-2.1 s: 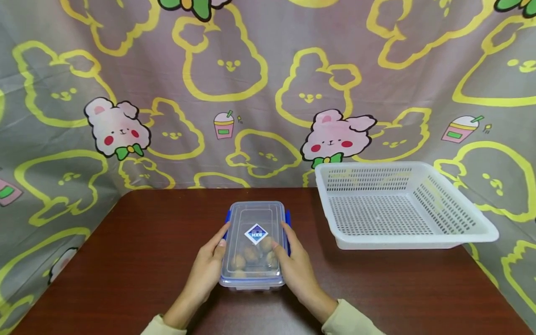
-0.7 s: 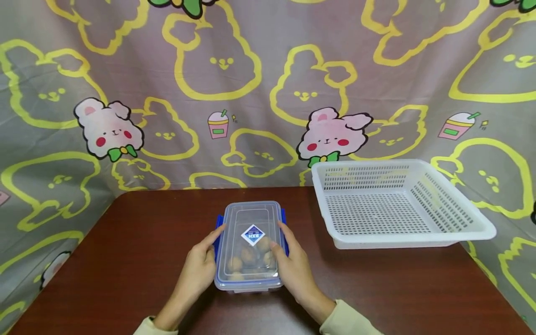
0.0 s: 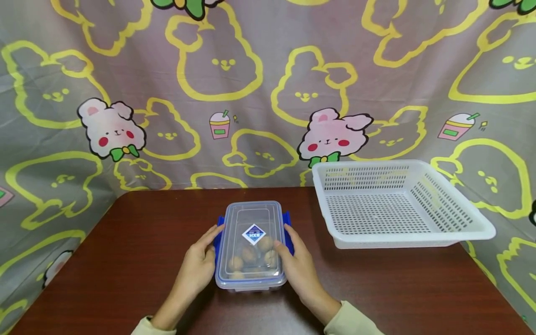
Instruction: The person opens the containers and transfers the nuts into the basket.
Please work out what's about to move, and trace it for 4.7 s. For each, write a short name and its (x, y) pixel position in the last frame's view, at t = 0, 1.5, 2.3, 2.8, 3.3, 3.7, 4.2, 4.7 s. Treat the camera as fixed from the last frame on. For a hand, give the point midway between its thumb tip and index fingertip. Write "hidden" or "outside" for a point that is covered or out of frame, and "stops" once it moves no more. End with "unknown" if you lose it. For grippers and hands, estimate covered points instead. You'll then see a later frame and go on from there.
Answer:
clear plastic lid with blue seal: (252, 242) (253, 242) (253, 237) (252, 230) (251, 208) (250, 210) (244, 214) (241, 218)
left hand: (218, 236) (224, 234) (223, 231) (217, 220) (214, 209) (210, 212) (206, 213) (203, 216)
right hand: (280, 233) (278, 233) (280, 230) (281, 219) (281, 203) (281, 210) (279, 212) (278, 216)

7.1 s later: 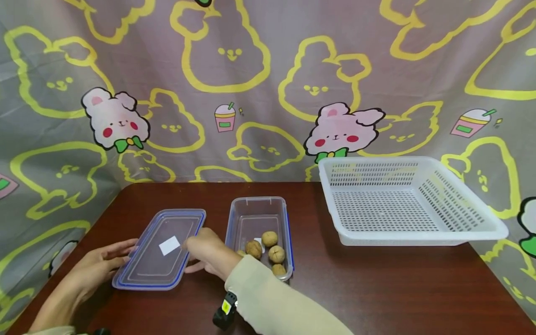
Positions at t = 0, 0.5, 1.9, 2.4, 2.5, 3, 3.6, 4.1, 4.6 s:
brown walnut: (254, 248) (254, 248) (254, 248) (254, 248) (254, 248) (254, 248) (259, 248) (255, 241) (267, 228)
left hand: (133, 249) (135, 248) (219, 251) (238, 255) (239, 255) (244, 253) stops
right hand: (180, 244) (183, 241) (248, 230) (262, 235) (262, 237) (252, 244) (254, 249) (252, 245) (262, 231)

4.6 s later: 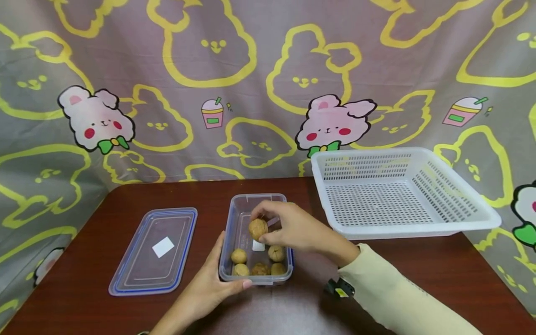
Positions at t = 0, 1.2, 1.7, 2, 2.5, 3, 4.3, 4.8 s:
brown walnut: (258, 228) (335, 155) (340, 170) (336, 179) (336, 186) stops
right hand: (254, 231) (336, 152) (338, 170) (335, 179) (333, 188) (337, 174) (254, 218) (241, 244)

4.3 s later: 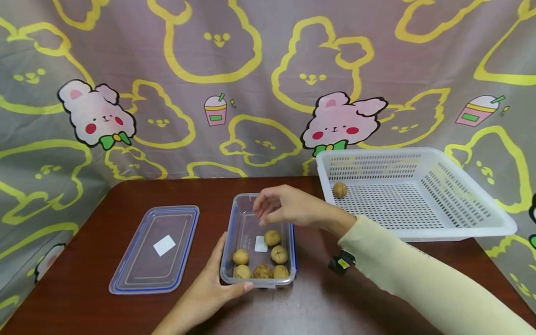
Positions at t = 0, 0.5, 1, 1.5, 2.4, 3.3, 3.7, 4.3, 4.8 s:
pale tan walnut: (240, 257) (240, 257) (240, 258) (238, 259) (259, 225) (365, 152) (361, 158) (357, 179) (355, 187)
right hand: (257, 220) (243, 246) (240, 260) (237, 263) (256, 227) (366, 149) (360, 156) (356, 179) (354, 186)

